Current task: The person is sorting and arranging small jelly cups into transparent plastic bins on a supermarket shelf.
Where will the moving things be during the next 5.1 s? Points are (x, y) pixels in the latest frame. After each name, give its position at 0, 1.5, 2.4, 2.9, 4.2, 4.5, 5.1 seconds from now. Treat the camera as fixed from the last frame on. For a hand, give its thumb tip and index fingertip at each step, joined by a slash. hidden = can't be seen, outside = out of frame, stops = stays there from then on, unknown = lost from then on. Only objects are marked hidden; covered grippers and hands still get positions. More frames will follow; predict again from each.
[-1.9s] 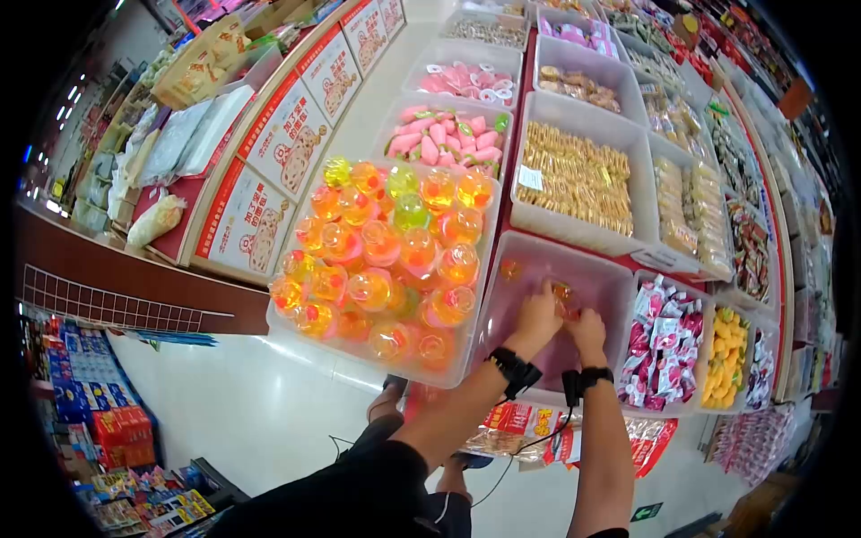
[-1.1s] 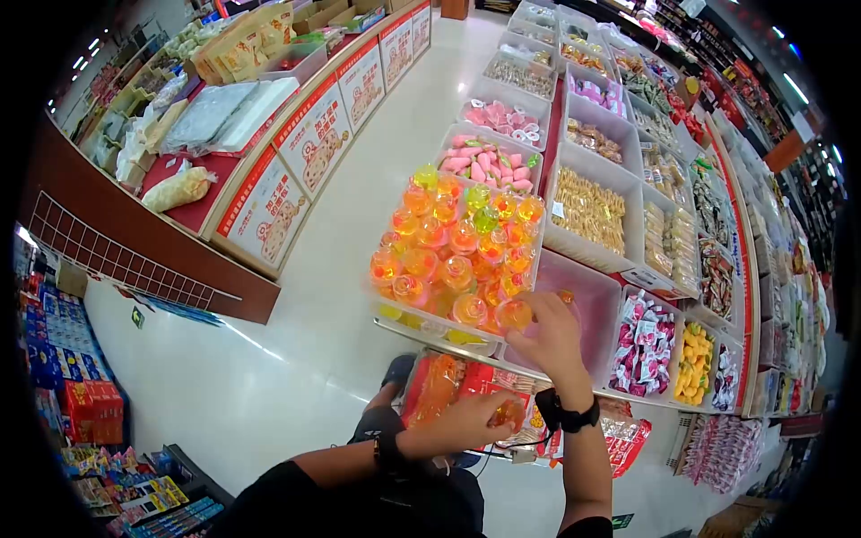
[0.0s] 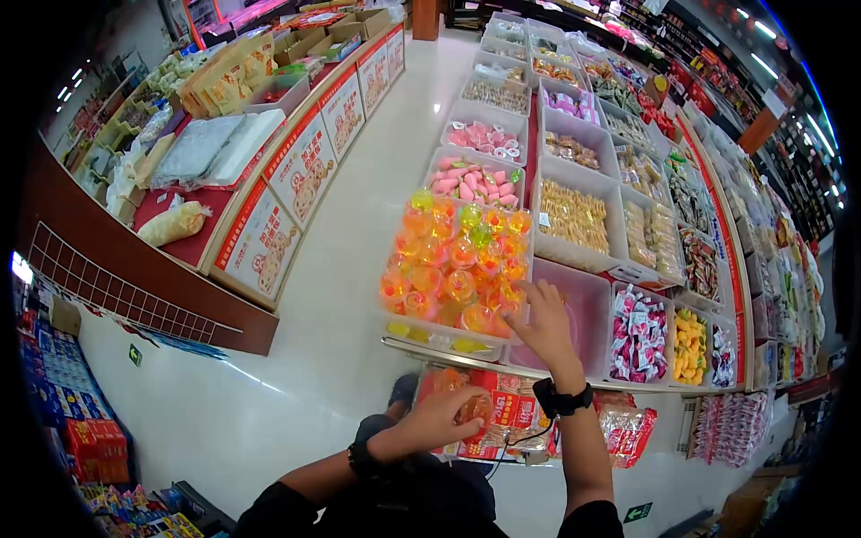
orange jelly cup: (503, 321) (444, 307) (505, 318) stops
orange jelly cup: (474, 409) (347, 221) (484, 184) (531, 211) (525, 212) (514, 221) (509, 227)
left hand: (484, 424)/(484, 391) (349, 235)/(351, 209) (481, 192)/(489, 178) (529, 222)/(534, 205) (507, 209)/(514, 201) (496, 217)/(505, 209) (486, 229)/(499, 218)
right hand: (509, 314)/(520, 285) (411, 301)/(402, 275) (525, 216)/(527, 194) (533, 226)/(541, 203) (520, 225)/(526, 193) (505, 230)/(512, 200) (503, 238)/(511, 208)

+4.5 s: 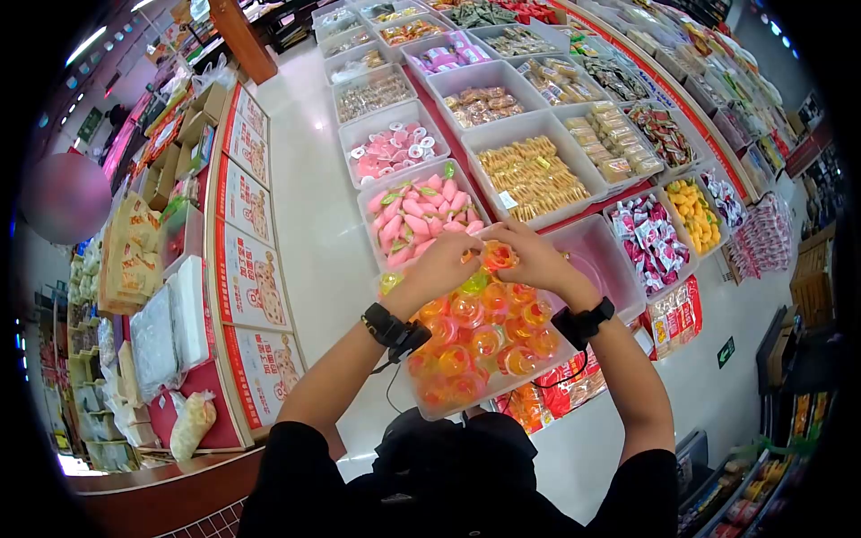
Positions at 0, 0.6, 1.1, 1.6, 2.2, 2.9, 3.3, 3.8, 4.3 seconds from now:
orange jelly cup: hidden hidden hidden hidden (558, 282) (558, 282) (576, 287) (598, 293) (541, 416)
green and orange jelly cup: hidden hidden hidden hidden hidden (572, 264) (563, 262) (597, 265) (539, 312)
left hand: (476, 261)/(479, 245) (474, 277)/(479, 257) (471, 279)/(468, 265) (421, 298)/(423, 287) (573, 457)/(576, 446) (568, 276)/(553, 267) (549, 266)/(536, 260) (610, 290)/(598, 283) (548, 415)/(540, 383)
right hand: (496, 272)/(484, 238) (499, 280)/(488, 246) (495, 279)/(480, 255) (530, 277)/(510, 259) (595, 369)/(587, 363) (604, 294)/(600, 282) (562, 273)/(555, 256) (592, 275)/(591, 263) (537, 336)/(531, 300)

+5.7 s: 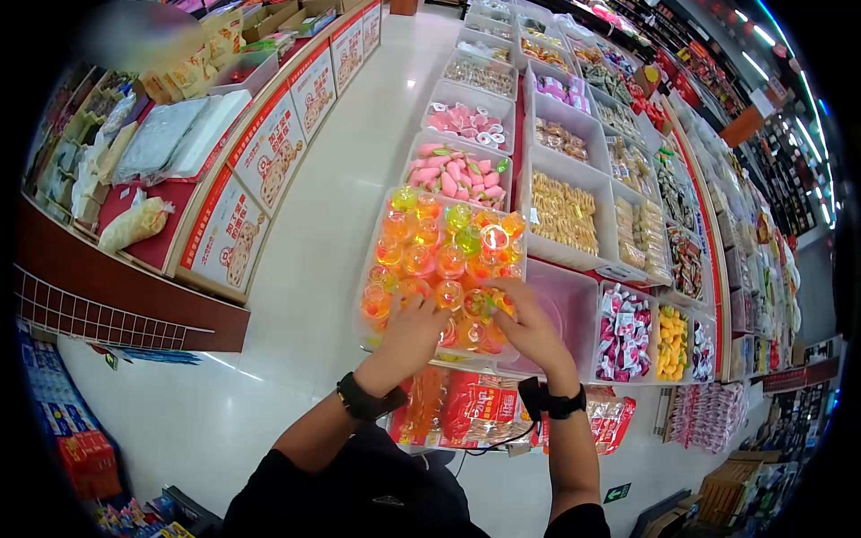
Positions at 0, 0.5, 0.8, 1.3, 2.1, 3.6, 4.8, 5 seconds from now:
left hand: (431, 330)/(446, 315) (431, 327)/(442, 317) (451, 342)/(446, 323) (485, 339)/(469, 316) (447, 338)/(448, 319) (413, 323)/(422, 310) (435, 336)/(445, 314) (438, 336)/(448, 317)
right hand: (495, 314)/(490, 285) (534, 357)/(534, 335) (518, 356)/(522, 333) (518, 348)/(527, 326) (502, 338)/(524, 311) (444, 327)/(461, 318) (502, 344)/(508, 319) (503, 346)/(508, 319)

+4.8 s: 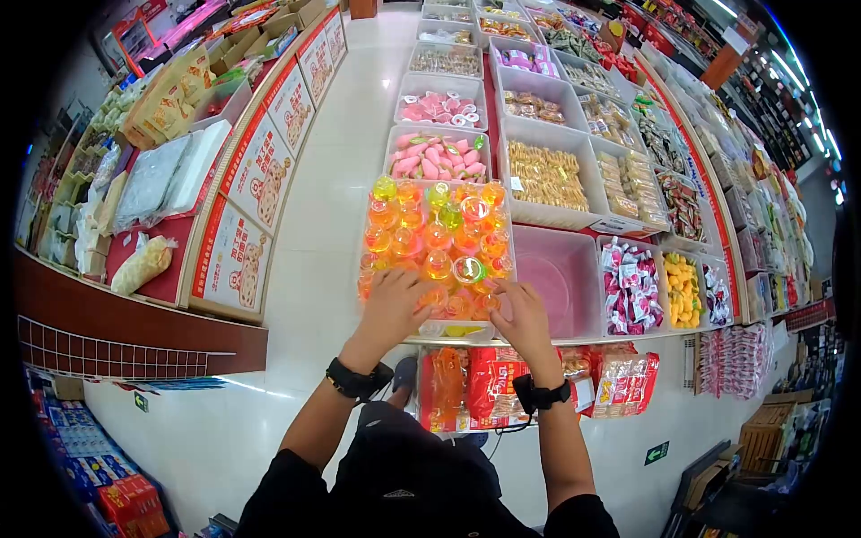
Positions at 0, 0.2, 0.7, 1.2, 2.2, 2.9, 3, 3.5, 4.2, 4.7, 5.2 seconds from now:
orange jelly cup: (475, 210) (475, 210) (475, 210) (475, 210) (471, 211) (446, 220) (440, 214) (431, 283) (433, 296) hidden hidden
left hand: (429, 309)/(435, 286) (433, 309)/(438, 288) (462, 317)/(467, 292) (461, 317)/(470, 287) (394, 302)/(395, 288) (435, 247)/(429, 204) (432, 234)/(433, 192) (425, 301)/(427, 260) (426, 309)/(430, 282) (444, 318)/(446, 296) (447, 309)/(450, 289)
right hand: (497, 307)/(498, 282) (498, 309)/(497, 282) (500, 309)/(501, 284) (502, 270)/(505, 246) (482, 214)/(459, 198) (447, 237)/(457, 202) (438, 233)/(443, 187) (438, 305)/(434, 267) (448, 299)/(448, 272) (474, 268)/(476, 254) (492, 281)/(495, 268)

